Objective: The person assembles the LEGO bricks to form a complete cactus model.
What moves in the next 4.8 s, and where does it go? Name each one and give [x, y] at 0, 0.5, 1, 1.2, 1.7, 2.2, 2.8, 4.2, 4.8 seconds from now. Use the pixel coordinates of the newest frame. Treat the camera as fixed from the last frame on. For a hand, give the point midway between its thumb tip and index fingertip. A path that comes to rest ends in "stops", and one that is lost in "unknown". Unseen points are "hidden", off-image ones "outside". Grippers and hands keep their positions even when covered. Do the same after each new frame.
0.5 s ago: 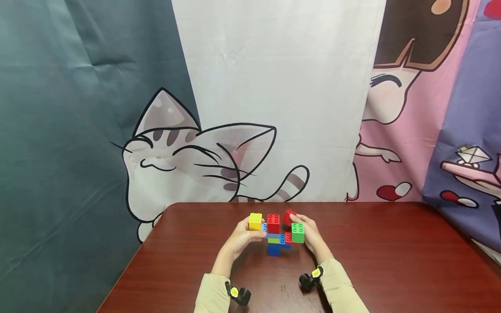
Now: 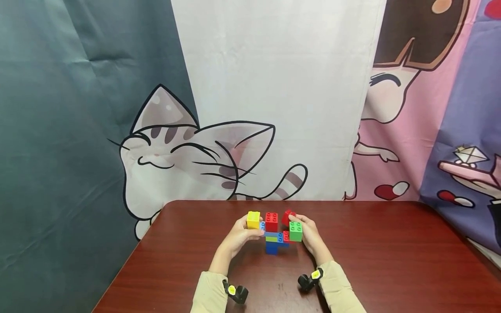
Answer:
red square LEGO brick: [288, 217] [290, 216] [292, 209] [292, 207] [292, 199] [287, 199] [276, 202] [271, 210] [271, 211]
right hand: [291, 217] [292, 216] [294, 209] [295, 207] [294, 198] [290, 196] [278, 200] [270, 205] [269, 207]

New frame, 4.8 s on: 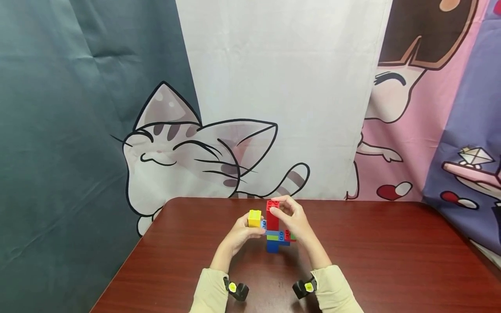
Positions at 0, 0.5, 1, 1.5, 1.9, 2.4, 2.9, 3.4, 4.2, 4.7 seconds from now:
red square LEGO brick: [272, 210] [272, 211] [273, 211] [273, 211] [272, 211] [274, 210] [277, 208] [282, 203] [287, 206] [280, 195]
left hand: [264, 224] [264, 225] [264, 226] [263, 225] [263, 225] [264, 225] [265, 221] [266, 213] [273, 220] [267, 214]
right hand: [271, 206] [271, 207] [271, 207] [271, 207] [271, 208] [271, 210] [276, 204] [282, 200] [288, 200] [291, 199]

